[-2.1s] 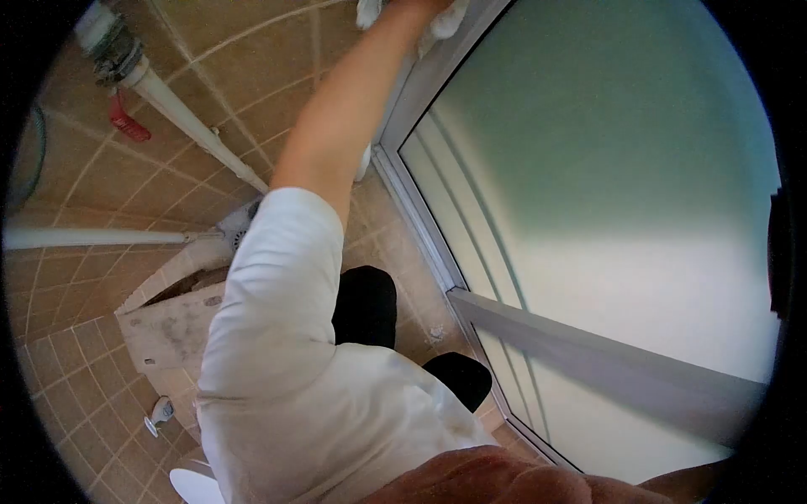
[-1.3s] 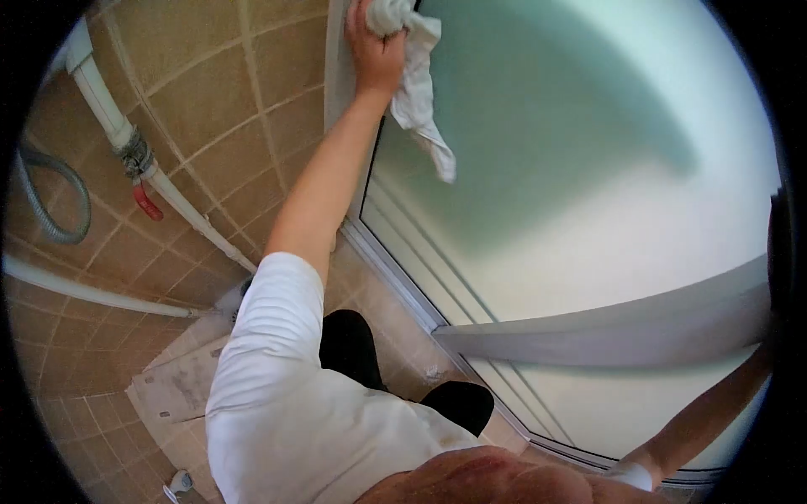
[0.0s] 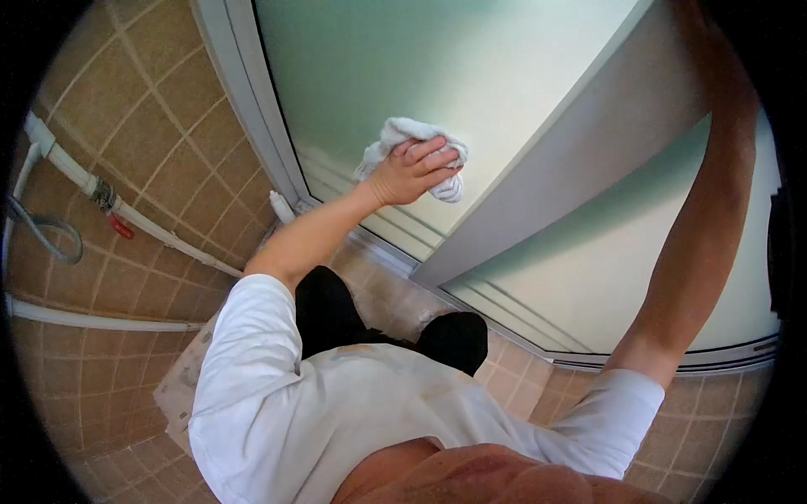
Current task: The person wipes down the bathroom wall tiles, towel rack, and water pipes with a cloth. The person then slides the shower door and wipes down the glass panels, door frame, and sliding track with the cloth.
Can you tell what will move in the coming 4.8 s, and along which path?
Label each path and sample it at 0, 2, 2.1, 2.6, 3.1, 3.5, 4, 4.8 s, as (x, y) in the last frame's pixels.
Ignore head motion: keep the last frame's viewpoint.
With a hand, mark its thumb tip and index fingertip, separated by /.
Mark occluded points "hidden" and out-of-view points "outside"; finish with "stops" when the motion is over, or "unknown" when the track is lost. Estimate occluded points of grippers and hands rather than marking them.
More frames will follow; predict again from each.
white cleaning cloth: (414, 145) hidden outside (431, 160) (397, 142) (473, 102) (354, 81) (433, 143)

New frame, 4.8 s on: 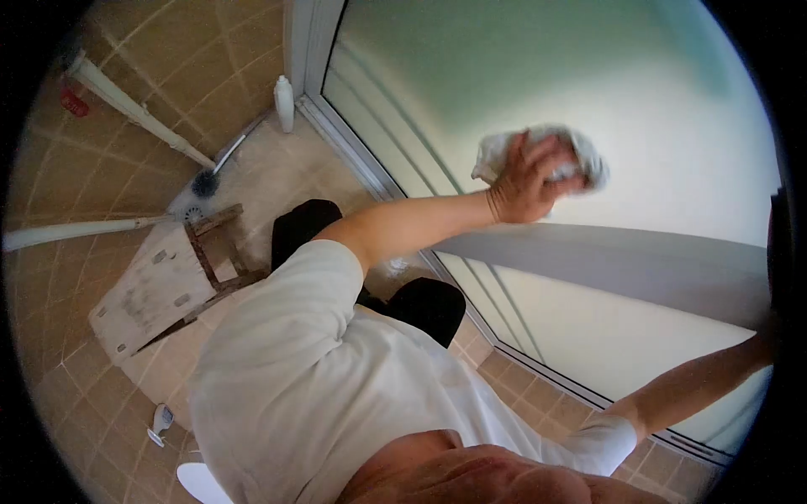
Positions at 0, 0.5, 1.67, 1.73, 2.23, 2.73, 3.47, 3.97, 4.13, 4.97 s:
white cleaning cloth: (549, 151) (462, 91) (433, 112) (412, 84) (320, 67) (355, 133) (428, 175) (340, 64) (366, 106) (522, 219)
left hand: (559, 189)/(579, 183) (459, 122)/(482, 124) (432, 134)/(453, 131) (410, 101)/(412, 81) (337, 81)/(319, 67) (371, 152)/(357, 139) (433, 184)/(419, 167) (349, 74)/(330, 56) (378, 123)/(357, 107) (518, 232)/(530, 180)

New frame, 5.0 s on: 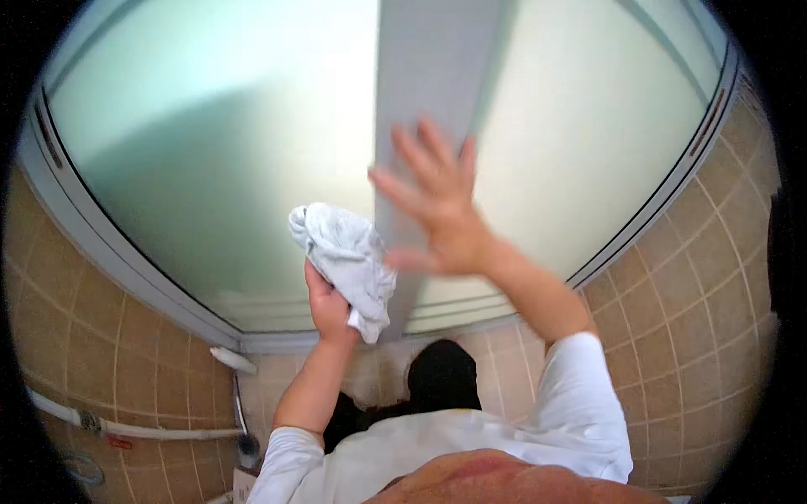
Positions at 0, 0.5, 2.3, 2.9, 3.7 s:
white cleaning cloth: (345, 258) (409, 98) hidden (682, 112) (585, 51)
left hand: (350, 268)/(322, 236) (296, 152)/(296, 91) unknown
right hand: (381, 243)/(373, 174) (412, 143)/(390, 92) unknown

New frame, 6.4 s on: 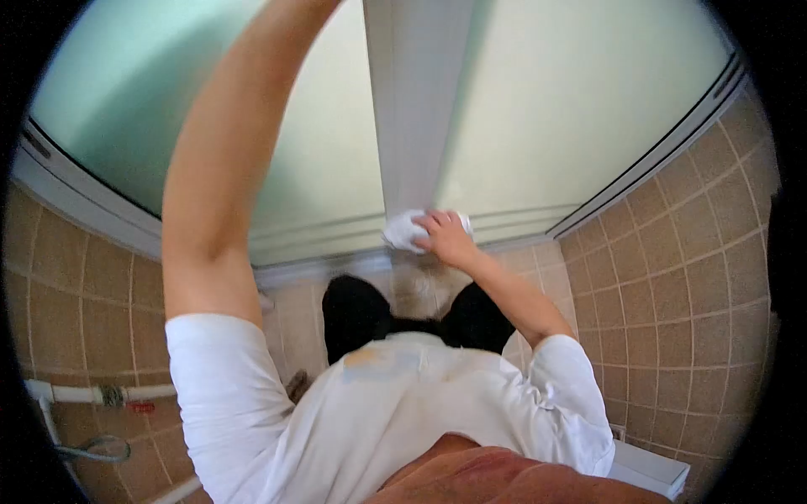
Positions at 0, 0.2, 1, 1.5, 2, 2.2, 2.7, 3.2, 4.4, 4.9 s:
white cleaning cloth: hidden (456, 85) (444, 72) (437, 65) (587, 35) (650, 63) (653, 82) (536, 101) (446, 164) (635, 156)

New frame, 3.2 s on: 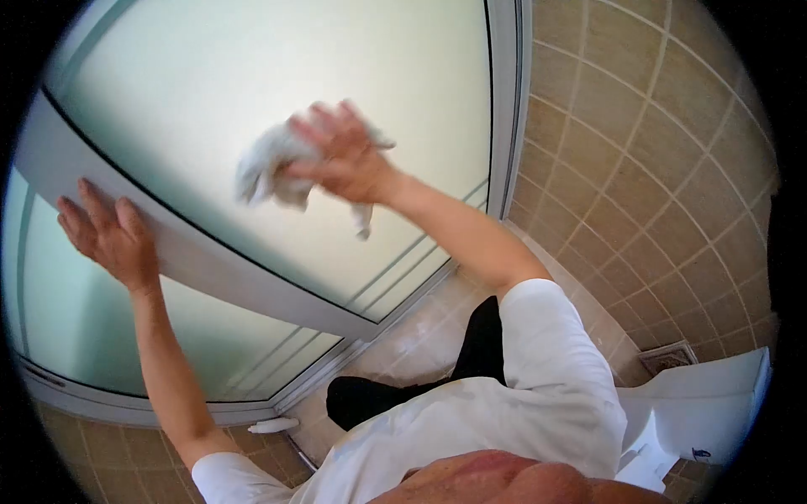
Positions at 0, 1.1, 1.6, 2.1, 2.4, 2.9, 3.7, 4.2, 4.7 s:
white cleaning cloth: (285, 164) (289, 262) (479, 91) (498, 67) (501, 101) (489, 114) (358, 231) (496, 56) (502, 107)
left hand: (121, 198)/(89, 177) (118, 202)/(103, 191) (120, 202)/(89, 179) (102, 229)/(88, 219) (97, 238)/(83, 231) (99, 221)/(87, 210) (101, 219)/(82, 210) (109, 248)/(83, 226) unknown
right hand: (312, 168)/(288, 173) (322, 263)/(303, 266) (480, 105)/(491, 73) outside (489, 102)/(518, 91) (459, 130)/(492, 118) (372, 245)/(364, 230) (478, 74)/(519, 47) unknown

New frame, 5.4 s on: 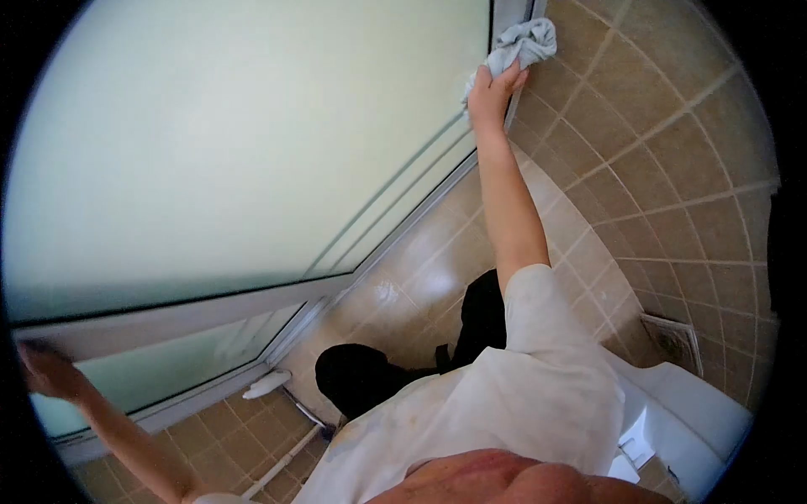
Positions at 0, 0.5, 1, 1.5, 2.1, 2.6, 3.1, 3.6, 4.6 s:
white cleaning cloth: (520, 48) (269, 241) (369, 161) (457, 117) (212, 333) (288, 296) (324, 295) (310, 274) (452, 148)
right hand: (482, 69)/(516, 57) (284, 265)/(271, 243) (359, 187)/(370, 158) (428, 133)/(460, 110) (224, 334)/(193, 332) (310, 310)/(298, 315) (338, 322)/(326, 298) (321, 294)/(315, 265) (442, 148)/(470, 145)

